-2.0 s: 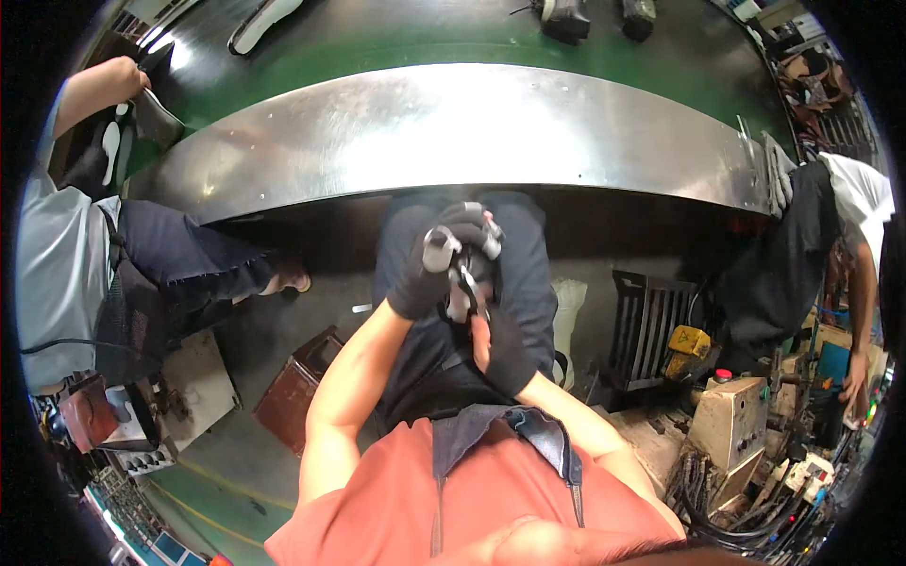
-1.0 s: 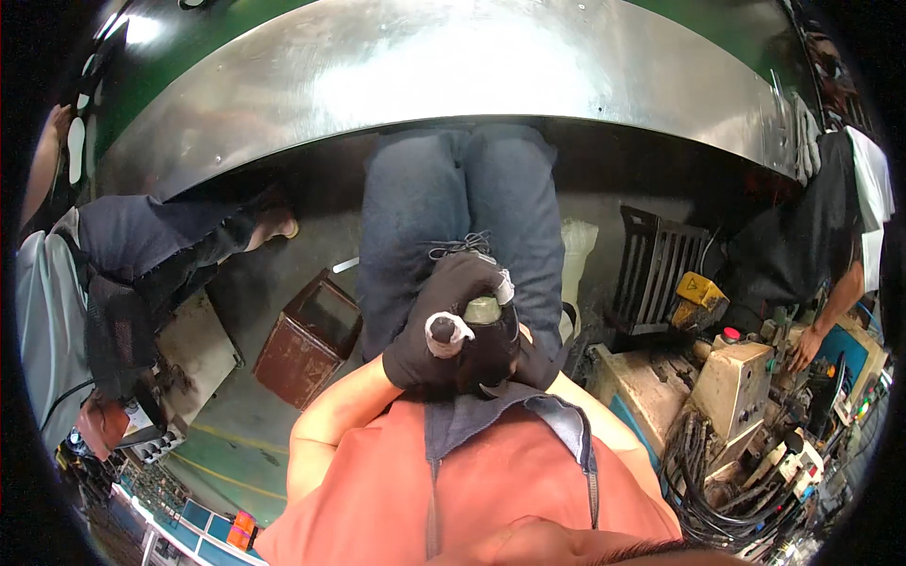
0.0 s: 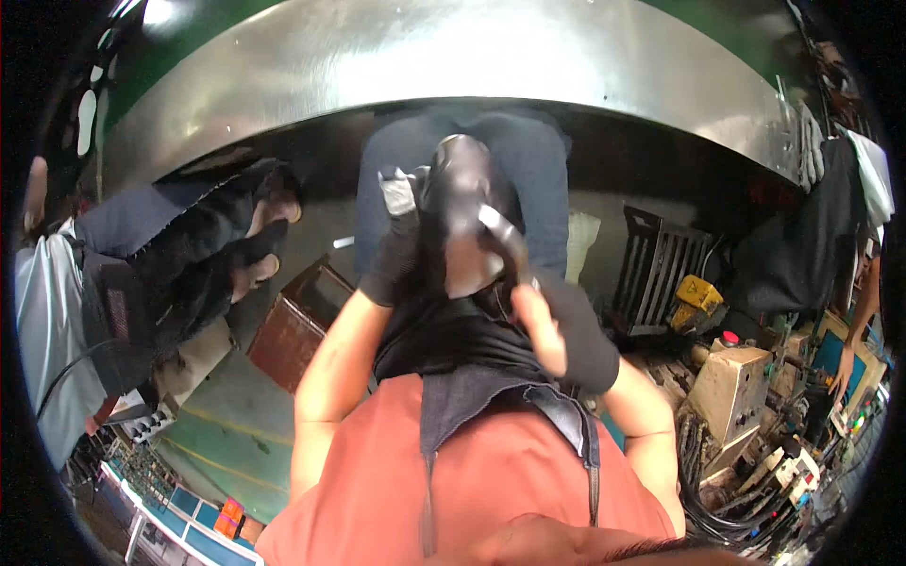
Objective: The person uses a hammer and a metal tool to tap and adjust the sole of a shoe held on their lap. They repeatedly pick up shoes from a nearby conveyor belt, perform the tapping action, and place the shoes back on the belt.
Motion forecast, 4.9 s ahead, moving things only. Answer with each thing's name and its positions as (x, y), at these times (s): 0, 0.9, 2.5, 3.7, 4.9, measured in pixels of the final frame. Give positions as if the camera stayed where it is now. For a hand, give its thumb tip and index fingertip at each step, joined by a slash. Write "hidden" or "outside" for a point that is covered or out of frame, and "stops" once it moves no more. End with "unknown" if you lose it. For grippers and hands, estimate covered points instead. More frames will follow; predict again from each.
black leather shoe with white insole: (467, 212) (512, 183) (504, 179) (476, 184) (478, 196)
metal lasting pliers with hammer head: (507, 243) (540, 238) (536, 273) (455, 354) (525, 287)
left hand: (408, 183)/(448, 172) (494, 201)/(467, 161) (483, 237)/(437, 195) (445, 234)/(438, 198) (454, 184)/(462, 184)
right hand: (505, 302)/(511, 301) (552, 237)/(565, 270) (549, 302)/(558, 310) (485, 343)/(494, 314) (542, 306)/(552, 304)

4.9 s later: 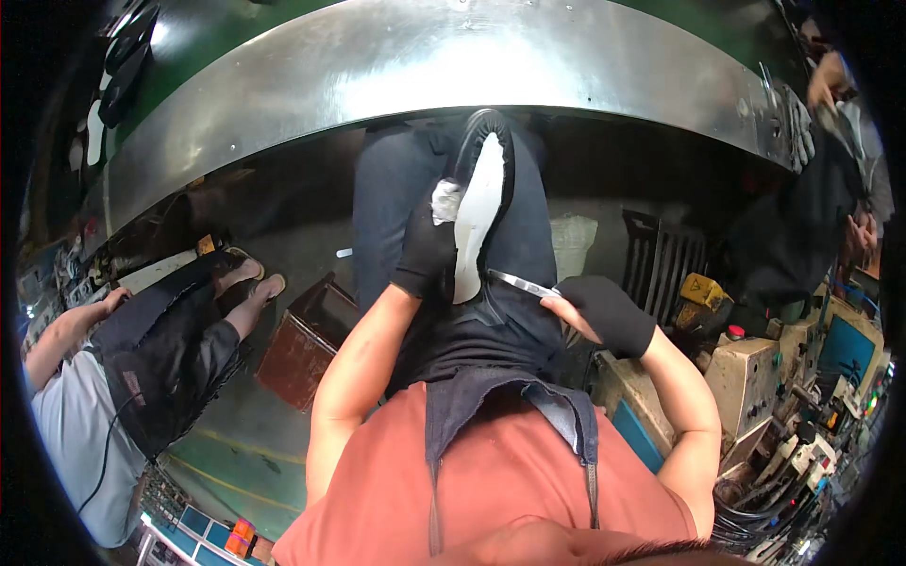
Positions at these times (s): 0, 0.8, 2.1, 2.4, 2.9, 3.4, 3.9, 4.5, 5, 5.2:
black leather shoe with white insole: (478, 205) (464, 60) outside outside outside outside hidden hidden hidden hidden
black leather shoe with white insole: hidden outside outside outside (469, 225) (458, 276) (403, 277) (429, 269) (406, 238) (408, 230)
metal lasting pliers with hammer head: (527, 287) (521, 259) (518, 268) (530, 259) (513, 259) (488, 235) hidden hidden (490, 290) (498, 283)
left hand: (453, 191)/(462, 192) outside/(479, 21) outside (267, 34)/(269, 18) (470, 173)/(465, 142) (465, 143)/(495, 162) (390, 269)/(471, 262) (387, 321)/(463, 269) (456, 273)/(471, 236) (459, 255)/(475, 230)
right hand: (545, 305)/(555, 303) (532, 269)/(515, 293) (536, 264)/(518, 291) (548, 266)/(520, 288) (525, 287)/(515, 302) (492, 266)/(480, 279) (500, 369)/(503, 348) (498, 377)/(502, 354) (492, 313)/(473, 294) (490, 298)/(480, 267)

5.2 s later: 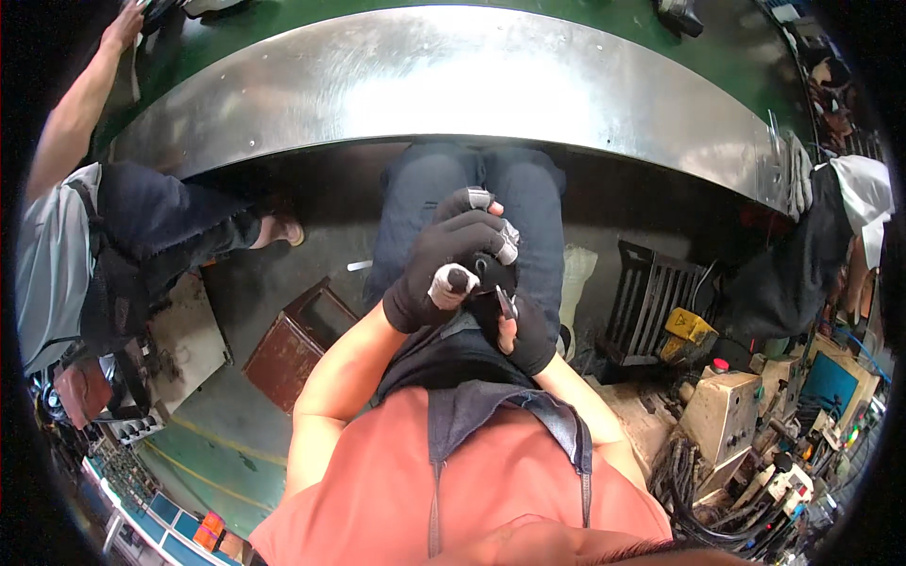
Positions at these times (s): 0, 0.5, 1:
metal lasting pliers with hammer head: (505, 306) (506, 307) (534, 259)
left hand: (492, 285)/(500, 258) (474, 282)/(502, 254) (471, 236)/(470, 221)
right hand: (497, 320)/(489, 289) (495, 324)/(491, 304) (531, 293)/(515, 310)

